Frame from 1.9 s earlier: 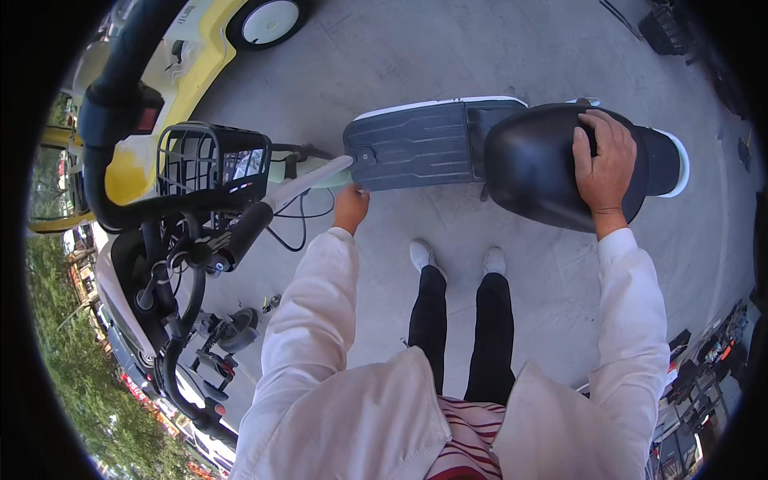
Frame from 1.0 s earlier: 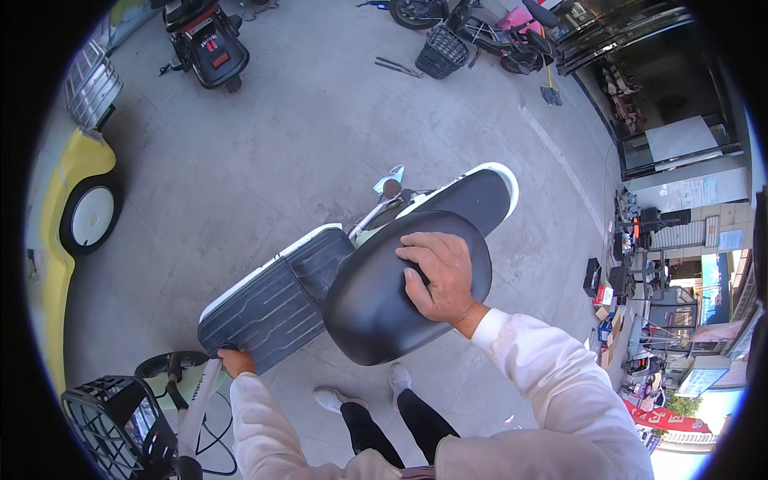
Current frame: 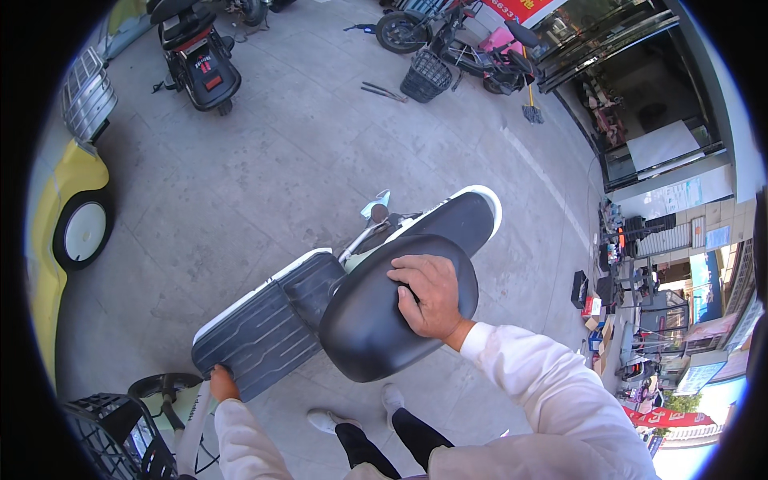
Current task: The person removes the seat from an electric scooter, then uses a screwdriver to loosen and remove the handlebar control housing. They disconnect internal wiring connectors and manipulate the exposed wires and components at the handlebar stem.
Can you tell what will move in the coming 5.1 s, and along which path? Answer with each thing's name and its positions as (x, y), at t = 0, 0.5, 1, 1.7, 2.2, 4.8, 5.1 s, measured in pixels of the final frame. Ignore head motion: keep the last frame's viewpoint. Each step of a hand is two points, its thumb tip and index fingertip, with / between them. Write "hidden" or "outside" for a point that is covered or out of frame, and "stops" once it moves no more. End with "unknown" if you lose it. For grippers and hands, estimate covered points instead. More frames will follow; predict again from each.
left hand: (220, 370)/(221, 371) (270, 363)/(251, 360) outside (694, 271)/(684, 261) (673, 161)/(661, 159) (659, 215)/(651, 211) (621, 227)/(613, 228)
right hand: (405, 290)/(398, 276) (396, 290)/(394, 276) (473, 327)/(453, 317) (642, 317)/(637, 315) (655, 257)/(650, 255) (602, 290)/(600, 292) (581, 287)/(580, 287)

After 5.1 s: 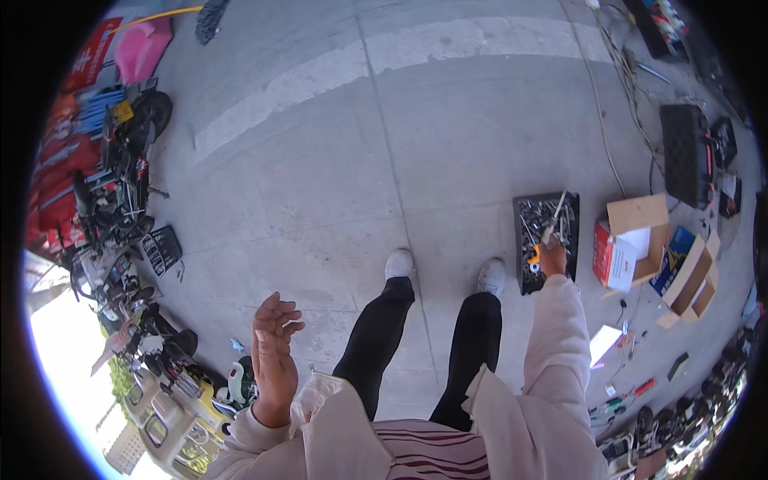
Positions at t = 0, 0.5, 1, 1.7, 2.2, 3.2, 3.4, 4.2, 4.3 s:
long screwdriver with brown handle: (552, 228) (534, 238) (197, 343) (71, 322) (54, 236) (70, 185) (70, 185) (76, 185) (77, 185)
metal T-handle socket wrench: hidden hidden hidden (129, 204) (129, 204) (136, 198) (139, 200) (137, 261) (142, 266)
left hand: (260, 328)/(281, 293) (260, 358)/(271, 326) outside/(155, 462) (134, 446)/(132, 436) (93, 360)/(94, 354) (143, 205)/(142, 206) (143, 203)/(145, 205) (142, 269)/(144, 270) (147, 276)/(149, 277)
right hand: (545, 242)/(552, 233) (545, 228)/(549, 222) (206, 313)/(215, 302) (77, 334)/(77, 314) (56, 246)/(60, 245) (74, 198)/(75, 192) (74, 198)/(75, 192) (78, 193)/(79, 192) (79, 193)/(79, 192)

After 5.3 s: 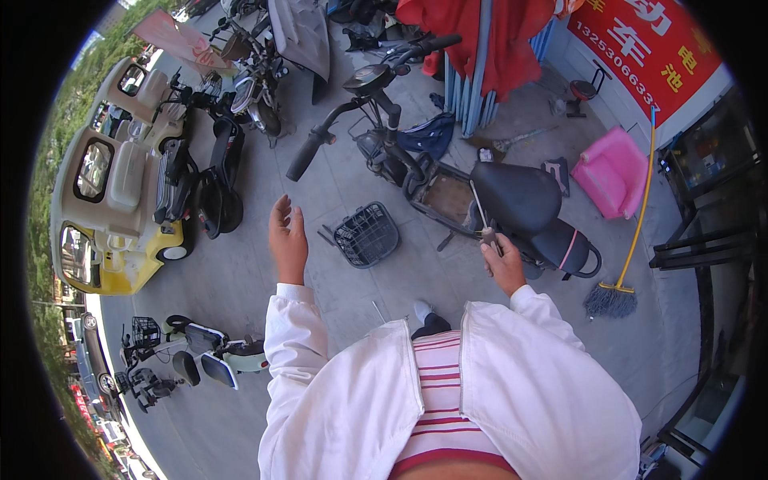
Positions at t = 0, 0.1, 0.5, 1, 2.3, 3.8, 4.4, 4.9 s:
long screwdriver with brown handle: (486, 227) (476, 225) (470, 198) (462, 139) (432, 141) (396, 134) (392, 140) (381, 138)
left hand: (299, 209)/(288, 198) (307, 181)/(298, 168) (357, 113)/(350, 103) (316, 105)/(321, 115) (331, 133)/(335, 136) (365, 101)/(365, 69) (361, 87)/(363, 67) (358, 100)/(360, 66)
right hand: (484, 248)/(484, 246) (473, 245)/(473, 240) (467, 214)/(465, 209) (462, 150)/(461, 148) (431, 153)/(432, 150) (399, 144)/(400, 144) (393, 151)/(395, 150) (383, 149)/(386, 145)

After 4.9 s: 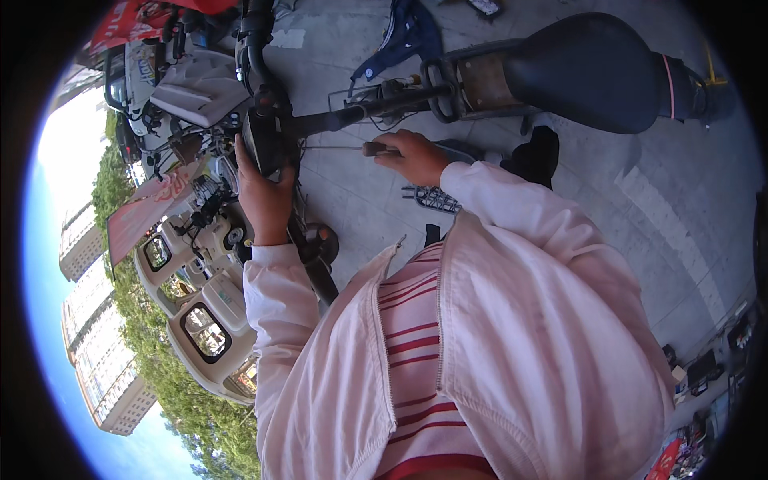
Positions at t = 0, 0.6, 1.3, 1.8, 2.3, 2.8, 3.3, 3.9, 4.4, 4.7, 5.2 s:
long screwdriver with brown handle: (361, 149) (356, 149) (358, 146) (358, 146) (382, 139) (392, 137) (406, 134) (402, 130) (403, 131) (396, 130) (395, 129)
left hand: (287, 161)/(238, 138) (293, 162)/(240, 138) (295, 161)/(240, 138) (292, 167)/(241, 147) (347, 185)/(352, 167) (315, 151)/(324, 140) (317, 147)/(323, 134) (320, 147)/(329, 133) stops
right hand: (377, 161)/(376, 147) (374, 159)/(372, 142) (377, 156)/(374, 138) (386, 159)/(386, 145) (416, 153)/(407, 135) (424, 154)/(418, 131) (425, 148)/(419, 130) (427, 151)/(426, 127) stops

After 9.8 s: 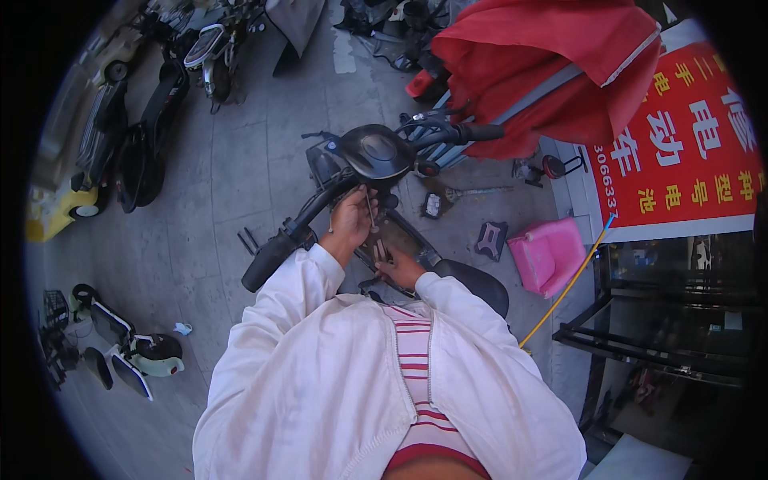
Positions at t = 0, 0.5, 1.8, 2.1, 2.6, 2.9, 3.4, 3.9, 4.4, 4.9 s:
long screwdriver with brown handle: (374, 230) (376, 226) (376, 230) (375, 228) (374, 231) (372, 231) (391, 240) (408, 230) (392, 211) (393, 208)
left hand: (361, 186)/(367, 187) (361, 187)/(366, 187) (361, 188)/(366, 187) (361, 188)/(366, 188) (360, 188)/(365, 188) (361, 188)/(365, 187) (358, 187)/(365, 190) (371, 204)/(379, 199) (386, 181)/(388, 179) (385, 173)/(384, 172)
right hand: (372, 267)/(382, 257) (376, 262)/(390, 248) (375, 267)/(386, 252) (375, 268)/(386, 250) (374, 270)/(384, 252) (373, 271)/(379, 250) (387, 275)/(390, 258) (402, 265)/(407, 252) (400, 242)/(406, 229) (399, 236)/(402, 223)

